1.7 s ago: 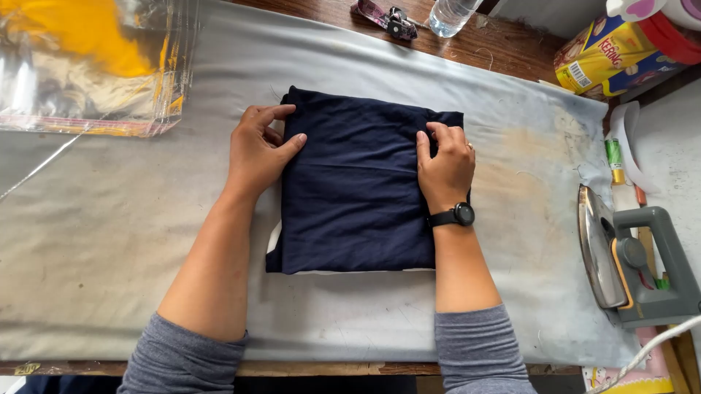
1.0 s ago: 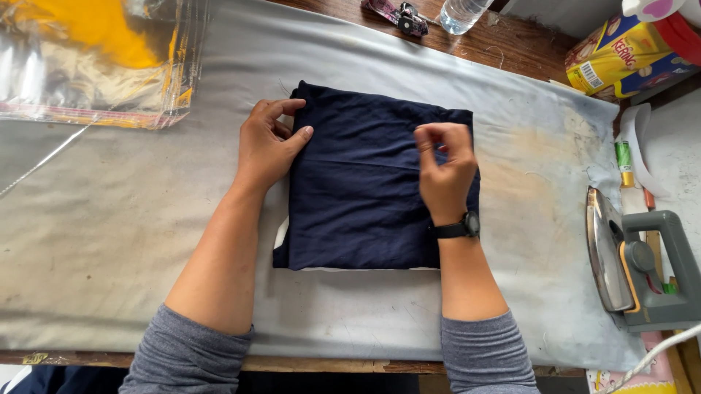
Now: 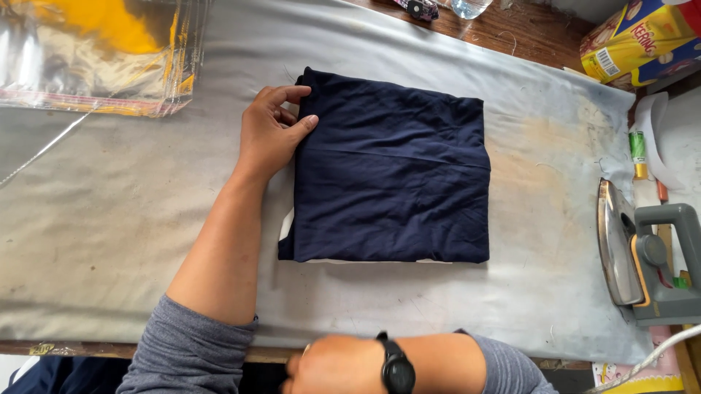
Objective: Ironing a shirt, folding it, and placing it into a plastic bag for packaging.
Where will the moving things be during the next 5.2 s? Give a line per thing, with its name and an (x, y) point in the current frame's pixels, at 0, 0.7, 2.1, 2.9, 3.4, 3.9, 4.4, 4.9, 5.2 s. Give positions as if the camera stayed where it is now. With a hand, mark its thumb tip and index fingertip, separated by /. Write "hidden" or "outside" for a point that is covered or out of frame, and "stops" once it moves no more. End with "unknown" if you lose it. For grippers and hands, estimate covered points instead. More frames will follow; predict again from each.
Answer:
folded navy shirt with white collar: (390, 171) (390, 171) (390, 171) (390, 171) (390, 171) (390, 171) (390, 171) (400, 157) (412, 187)
left hand: (314, 119)/(311, 91) (314, 119)/(312, 91) (389, 223)/(382, 131) (376, 172)/(348, 110) (363, 147)/(321, 92) (357, 146)/(317, 87) (376, 261)/(367, 185) (358, 266)/(359, 211) (373, 262)/(376, 209)
right hand: outside (331, 248)/(321, 260) (410, 145)/(456, 106) (403, 239)/(454, 182) (423, 130)/(462, 100) (414, 201)/(443, 157) (408, 205)/(441, 158) (461, 185)/(469, 179) (499, 200)/(498, 195)

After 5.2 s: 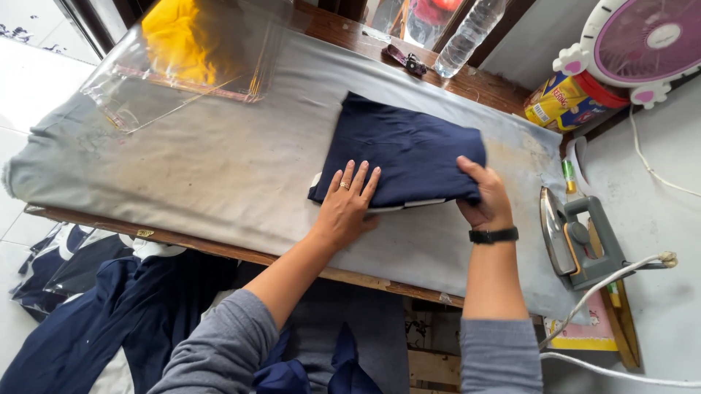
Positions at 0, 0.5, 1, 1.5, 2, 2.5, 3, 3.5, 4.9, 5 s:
folded navy shirt with white collar: (403, 155) (498, 214) (416, 216) (414, 217) (415, 219) (415, 219) (415, 219) (415, 219) (403, 219) (399, 215)
clear plastic bag: (175, 60) (175, 60) (175, 60) (175, 60) (175, 60) (205, 140) (266, 177) (269, 173) (260, 211) (257, 210)
left hand: (372, 219)/(378, 170) (434, 273)/(422, 236) (380, 275)/(355, 224) (370, 282)/(362, 289) (248, 166)/(239, 151) (298, 227)/(282, 202) (279, 245)/(276, 222) (276, 227)/(275, 225) (242, 254)/(277, 235) (249, 253)/(283, 232)
right hand: (458, 156)/(457, 154) (485, 119)/(515, 116) (464, 178)/(474, 172) (485, 239)/(495, 256) (430, 225)/(443, 203) (429, 226)/(443, 205) (431, 224)/(444, 205) (430, 222)/(444, 203) (416, 222)/(416, 221) (386, 224)/(407, 219)

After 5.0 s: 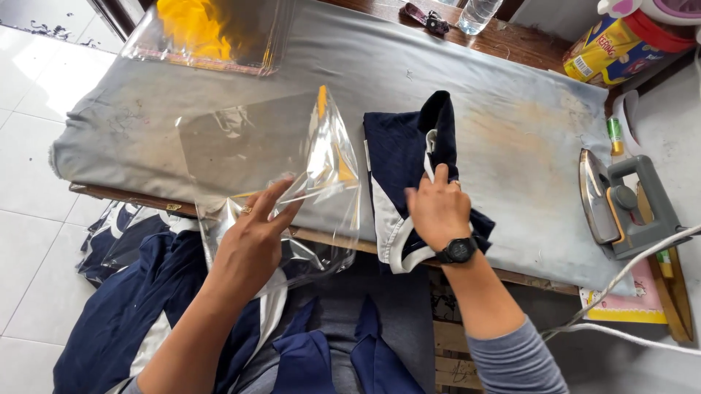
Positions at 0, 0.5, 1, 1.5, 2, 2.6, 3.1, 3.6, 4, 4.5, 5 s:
folded navy shirt with white collar: (419, 184) (419, 174) (525, 220) (424, 300) (491, 274) (424, 216) (389, 188) (396, 192) (408, 196) stops
clear plastic bag: (274, 181) (268, 192) (279, 205) (330, 199) (515, 211) (416, 189) (379, 179) (384, 178) (393, 179) (383, 174) (382, 170)
left hand: (268, 223)/(299, 202) (283, 235)/(302, 199) (302, 222)/(337, 174) (356, 226)/(427, 171) (421, 243)/(485, 259) (394, 268)/(389, 223) (397, 281)/(388, 243) (383, 309)/(396, 259) (383, 308)/(393, 259) (382, 301)/(388, 262) (398, 305)/(405, 266)
right hand: (406, 193)/(429, 188) (406, 195)/(421, 188) (548, 261)/(557, 244) (445, 326)/(446, 299) (501, 305)/(505, 287) (444, 249)/(441, 207) (401, 214)/(400, 172) (447, 196)/(451, 169) (362, 210)/(360, 176) (344, 216)/(354, 183) (358, 204)/(349, 198)

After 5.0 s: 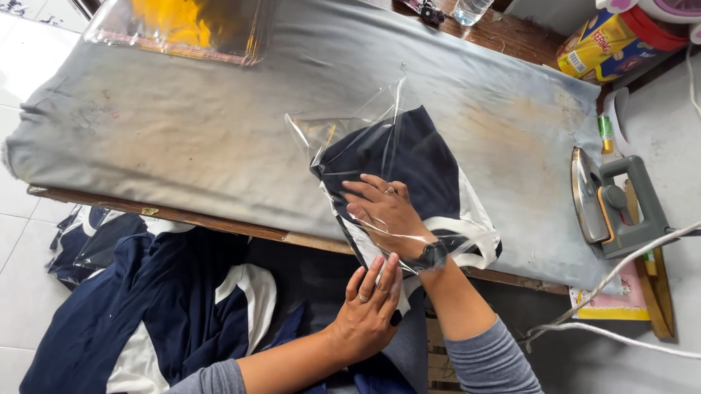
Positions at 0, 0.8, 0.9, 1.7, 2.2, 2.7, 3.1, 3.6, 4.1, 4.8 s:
folded navy shirt with white collar: (401, 195) (400, 196) (398, 196) (380, 170) (384, 171) (370, 161) (352, 149) (348, 154) (343, 151) (355, 136)
clear plastic bag: (383, 177) (391, 183) (389, 183) (372, 160) (375, 167) (365, 155) (349, 143) (344, 147) (342, 144) (356, 131)
left hand: (394, 310)/(402, 271) (380, 309)/(392, 271) (378, 311)/(391, 272) (375, 287)/(384, 256) (360, 267)/(364, 243) (329, 255)/(336, 237) (329, 255)/(342, 237) (385, 215)/(394, 191) (419, 220)/(437, 198) (354, 224)/(391, 208)
right hand: (352, 206)/(342, 198) (350, 205)/(343, 171) (369, 223)/(366, 188) (350, 193)/(352, 155) (369, 275)/(362, 215) (353, 222)/(326, 190) (333, 232)/(320, 196) (370, 219)/(373, 184) (347, 208)/(348, 172) (395, 228)/(415, 191)

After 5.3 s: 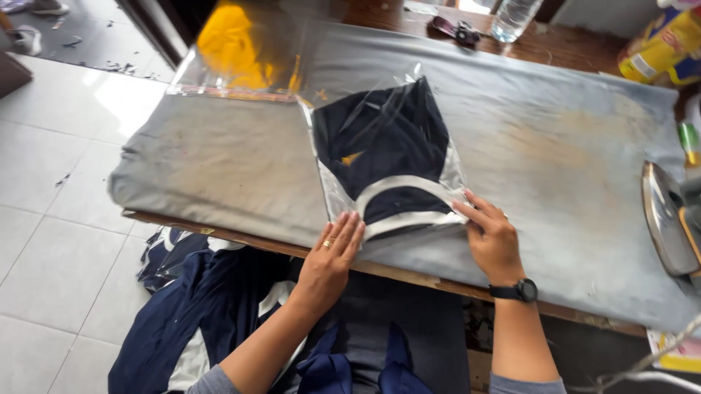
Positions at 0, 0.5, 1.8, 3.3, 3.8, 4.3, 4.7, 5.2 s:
folded navy shirt with white collar: (386, 162) (394, 185) (641, 109) (443, 199) (441, 199) (432, 234) (440, 233) (441, 237)
clear plastic bag: (383, 159) (391, 183) (638, 110) (443, 199) (443, 200) (440, 236) (443, 235) (444, 239)
left hand: (347, 250)/(366, 224) (369, 280)/(384, 257) (378, 288)/(387, 279) (431, 268)/(442, 263) (452, 251)/(467, 242) (484, 321)/(496, 312) (431, 235)/(424, 200) (411, 228)/(387, 184)
right hand: (468, 224)/(453, 203) (444, 276)/(437, 269) outside/(652, 46) (423, 306)/(423, 286) (426, 271)/(434, 243) (434, 187)/(447, 167) (420, 181)/(447, 149) (412, 191)/(449, 151)

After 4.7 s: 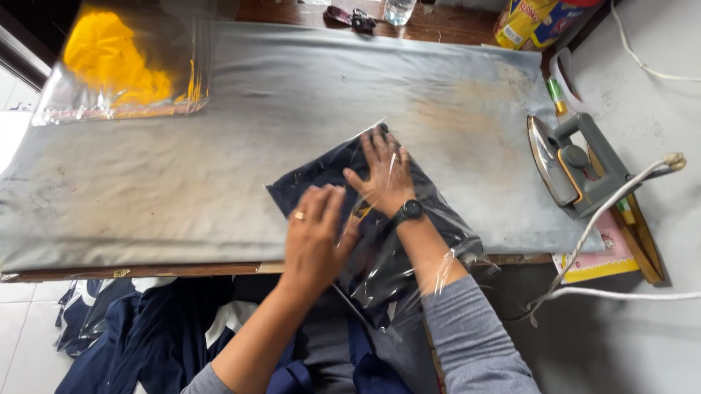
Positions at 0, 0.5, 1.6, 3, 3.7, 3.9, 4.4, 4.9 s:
folded navy shirt with white collar: (372, 219) (372, 224) (362, 164) (366, 174) stops
clear plastic bag: (375, 221) (374, 225) (362, 167) (366, 178) stops
left hand: (359, 225)/(345, 193) (341, 222)/(310, 183) (329, 259)/(330, 239) (317, 288)/(318, 267) (304, 252)/(305, 252) (303, 240)/(301, 245) stops
right hand: (343, 174)/(362, 138) (335, 186)/(363, 140) (335, 202)/(373, 157) (434, 267)/(432, 259) (452, 240)/(446, 242) (446, 231)/(443, 236) (419, 240)/(411, 232) (382, 263)/(380, 230)

